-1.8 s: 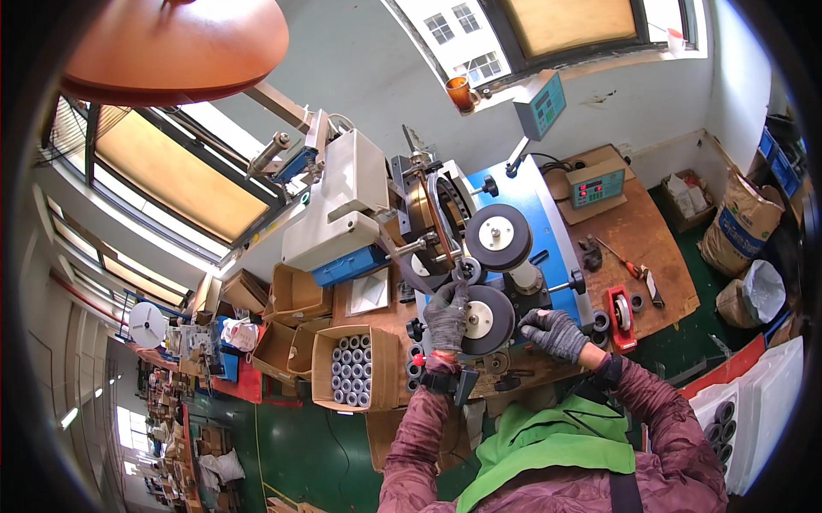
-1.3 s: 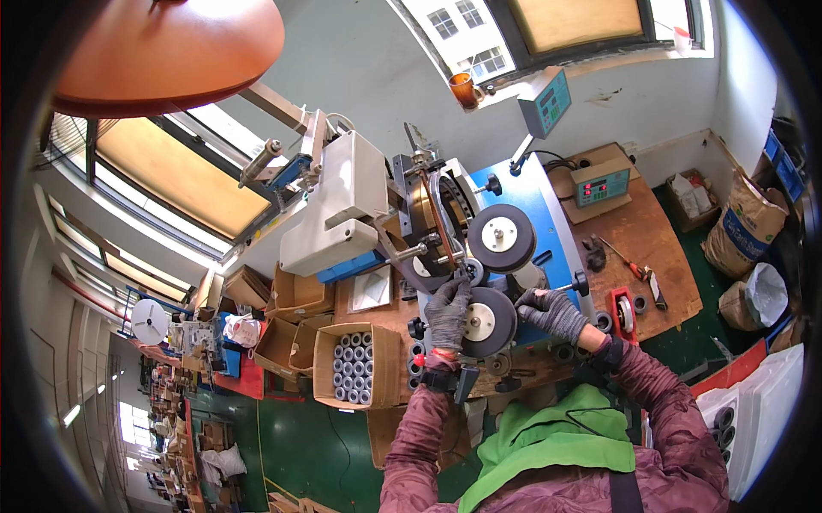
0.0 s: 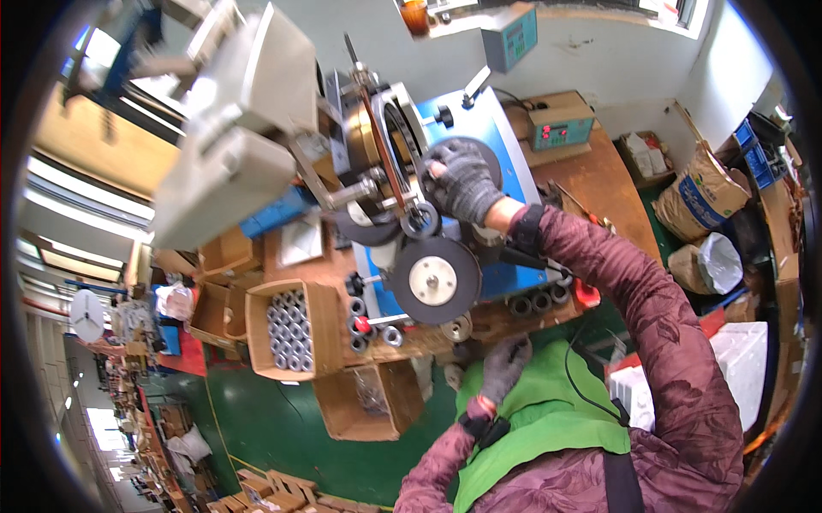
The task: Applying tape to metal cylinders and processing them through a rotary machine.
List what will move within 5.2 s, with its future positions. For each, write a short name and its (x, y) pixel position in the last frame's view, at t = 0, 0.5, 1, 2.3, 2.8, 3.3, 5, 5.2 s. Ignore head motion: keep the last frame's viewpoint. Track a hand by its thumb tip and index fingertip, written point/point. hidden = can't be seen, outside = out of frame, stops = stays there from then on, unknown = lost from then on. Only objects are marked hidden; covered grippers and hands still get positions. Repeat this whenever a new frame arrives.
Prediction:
left hand: (525, 350)/(524, 339) (545, 312)/(540, 298) (506, 342)/(499, 334) (393, 371)/(393, 370) (401, 342)/(402, 345) (401, 355)/(402, 358) (393, 387)/(404, 380) (462, 393)/(472, 385)
right hand: (431, 182)/(430, 170) (445, 184)/(446, 177) (424, 195)/(422, 184) (447, 208)/(450, 195) (435, 210)/(434, 197) (437, 215)/(433, 199) (432, 381)/(420, 361) (439, 378)/(433, 376)

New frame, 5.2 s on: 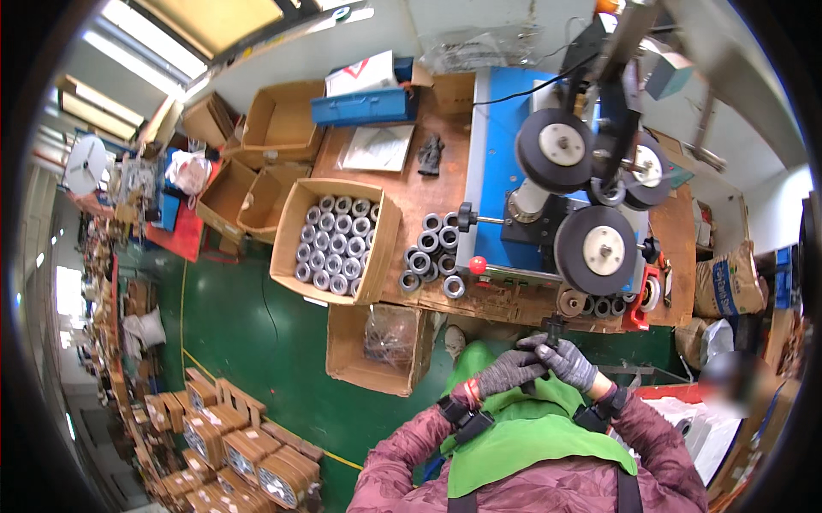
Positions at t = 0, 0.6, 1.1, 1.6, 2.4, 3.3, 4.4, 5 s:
tape-wrapped metal cylinder: (453, 287) (457, 288) (362, 367) (324, 379) (319, 373) (351, 403) (409, 372) (494, 361)
small black snips: hidden (498, 332) (324, 388) (233, 390) (266, 361) (314, 389) (566, 329) (545, 303)
left hand: (541, 371)/(546, 365) (463, 302)/(465, 286) (374, 367)/(365, 352) (330, 375)/(323, 367) (329, 374)/(335, 365) (350, 402)/(356, 400) (408, 367)/(410, 366) (495, 362)/(491, 354)
right hand: (540, 350)/(525, 345) (543, 356)/(539, 354) (404, 380)/(412, 389) (317, 371)/(313, 371) (323, 353)/(332, 361) (360, 384)/(373, 397) (569, 324)/(570, 317) (634, 319)/(641, 313)

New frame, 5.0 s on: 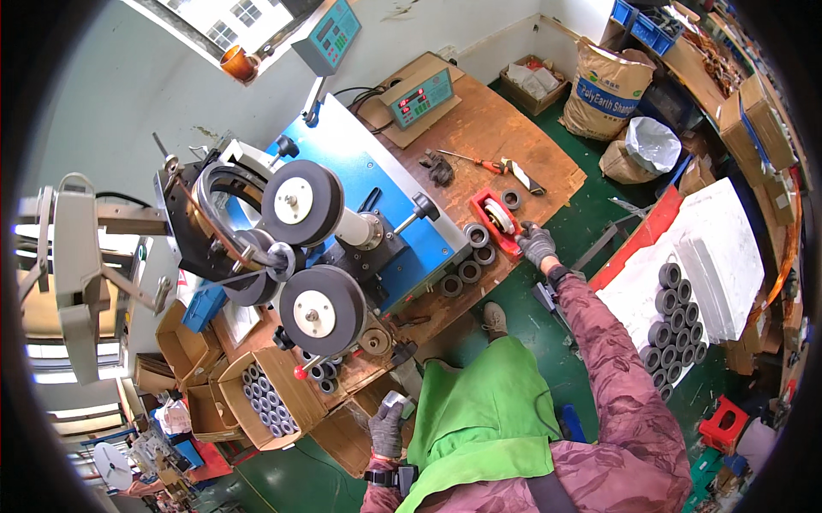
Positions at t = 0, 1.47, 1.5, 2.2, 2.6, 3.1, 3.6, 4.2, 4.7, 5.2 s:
tape-wrapped metal cylinder: (398, 405) (408, 391) (410, 392) (406, 385) (401, 402) (430, 377) (437, 332) (435, 372) (447, 375) (450, 373)
left hand: (398, 406)/(398, 398) (411, 393)/(411, 387) (412, 394)/(412, 387) (416, 397)/(419, 388) (403, 417)/(409, 393) (405, 405)/(401, 394) (442, 403)/(435, 386) (445, 381)/(435, 366) (458, 384)/(446, 371) (462, 381)/(450, 370)
right hand: (519, 240)/(524, 226) (528, 264)/(531, 264) (525, 271)/(528, 272) (424, 395)/(431, 376) (424, 391)/(411, 362) (421, 377)/(409, 354) (435, 336)/(437, 320) (509, 264)/(512, 253) (518, 249)/(525, 238) (521, 257)/(532, 238)

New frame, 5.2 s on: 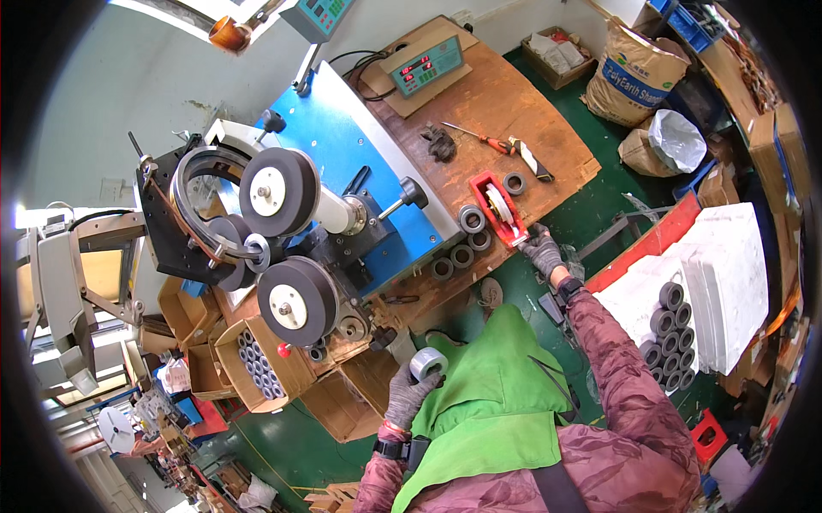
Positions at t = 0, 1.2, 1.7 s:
tape-wrapped metal cylinder: (428, 364) (400, 367) (315, 382)
left hand: (438, 375)/(429, 360) (413, 385)/(401, 361) (320, 394)/(319, 376)
right hand: (521, 245)/(536, 226) (430, 360)/(431, 342) (367, 367)/(368, 348)

